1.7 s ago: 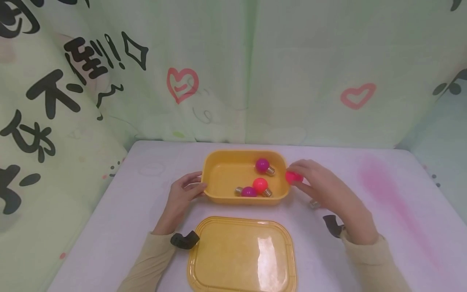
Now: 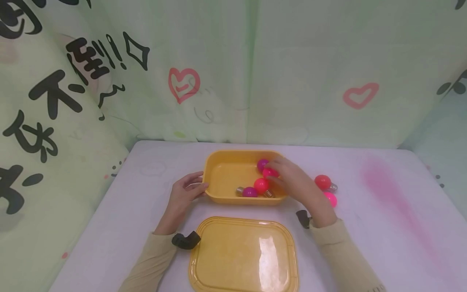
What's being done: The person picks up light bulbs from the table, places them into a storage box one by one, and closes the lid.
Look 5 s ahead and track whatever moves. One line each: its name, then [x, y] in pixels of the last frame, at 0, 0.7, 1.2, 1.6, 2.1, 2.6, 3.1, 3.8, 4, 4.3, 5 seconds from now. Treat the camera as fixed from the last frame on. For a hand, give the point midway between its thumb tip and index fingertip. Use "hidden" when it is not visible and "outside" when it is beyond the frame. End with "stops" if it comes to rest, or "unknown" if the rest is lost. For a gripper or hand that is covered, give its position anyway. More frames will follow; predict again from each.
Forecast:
red light bulb: [325, 182] [325, 182] [325, 182] [325, 182] [325, 182] [325, 182] [325, 182] [321, 182] [321, 182] [322, 181] [313, 174]
right hand: [271, 175] [269, 175] [269, 176] [271, 176] [280, 175] [297, 177] [312, 178] [320, 182] [320, 183] [321, 183] [312, 176]

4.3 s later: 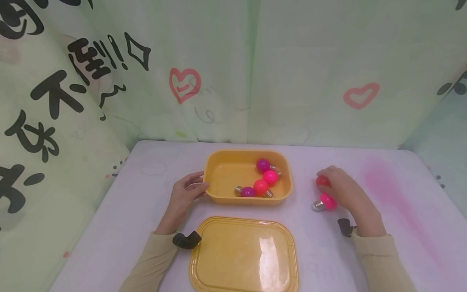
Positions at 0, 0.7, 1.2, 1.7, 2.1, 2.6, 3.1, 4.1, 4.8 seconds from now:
red light bulb: [323, 181] [314, 174] [301, 171] [291, 169] [277, 167] [260, 169] [246, 174] [240, 179] [241, 179]
right hand: [321, 183] [312, 176] [302, 173] [291, 174] [279, 169] [262, 172] [249, 176] [243, 181] [249, 179]

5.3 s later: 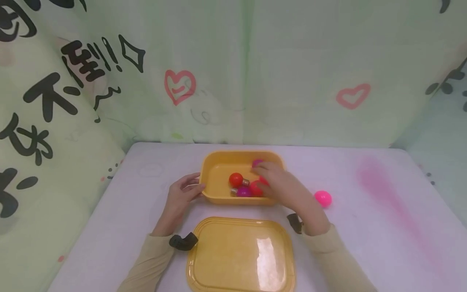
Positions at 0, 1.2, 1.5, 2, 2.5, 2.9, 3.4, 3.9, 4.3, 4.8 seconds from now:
pink light bulb: [323, 199] [323, 199] [323, 199] [323, 199] [320, 201] [319, 201] [313, 193] [304, 187] [296, 185] [280, 183]
right hand: [261, 179] [295, 186] [302, 188] [311, 197] [318, 201] [319, 201] [314, 194] [305, 190] [297, 188] [283, 185]

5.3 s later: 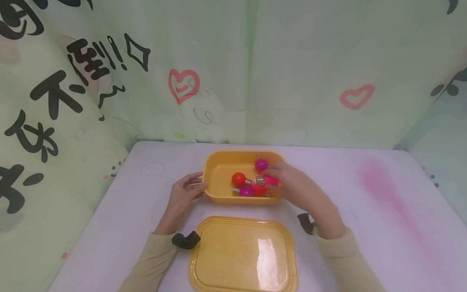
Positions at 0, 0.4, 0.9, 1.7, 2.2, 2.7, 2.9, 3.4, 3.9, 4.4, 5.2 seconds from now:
pink light bulb: [269, 181] [261, 180] [251, 179] [245, 177] stops
left hand: [213, 178] [212, 178] [213, 178] [213, 178] [213, 178] [213, 178] [213, 178] [213, 178] [213, 178] [209, 177] [204, 187]
right hand: [271, 182] [263, 181] [253, 180] [247, 179] [245, 180] [245, 181] [244, 181] [244, 180] [247, 178] [256, 179] [279, 187]

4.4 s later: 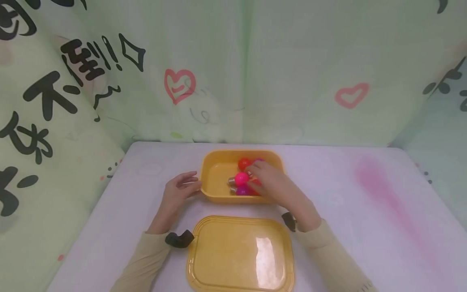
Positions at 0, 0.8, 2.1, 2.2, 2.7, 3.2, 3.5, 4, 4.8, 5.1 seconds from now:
yellow plastic box lid: [240, 257] [240, 257] [240, 257] [240, 257] [240, 257] [240, 256] [240, 255] [240, 254] [241, 243] [240, 235]
left hand: [206, 177] [201, 187] [198, 215] [197, 219] [199, 228] [200, 230] [202, 232] [201, 231] [199, 220] [197, 214]
right hand: [253, 178] [275, 186] [293, 222] [292, 224] [290, 232] [289, 234] [289, 234] [287, 234] [290, 217] [290, 210]

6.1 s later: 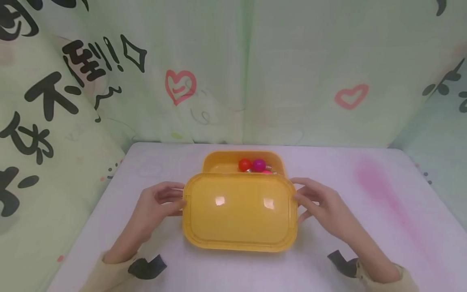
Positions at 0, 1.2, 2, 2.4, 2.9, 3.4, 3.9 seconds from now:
yellow plastic box lid: [240, 212] [241, 178] [243, 165] [245, 160] [247, 162] stops
left hand: [194, 193] [194, 164] [196, 156] [197, 154] [202, 155] [206, 158] [206, 160]
right hand: [293, 191] [296, 162] [299, 158] [300, 158] [302, 162] [301, 165] [304, 161]

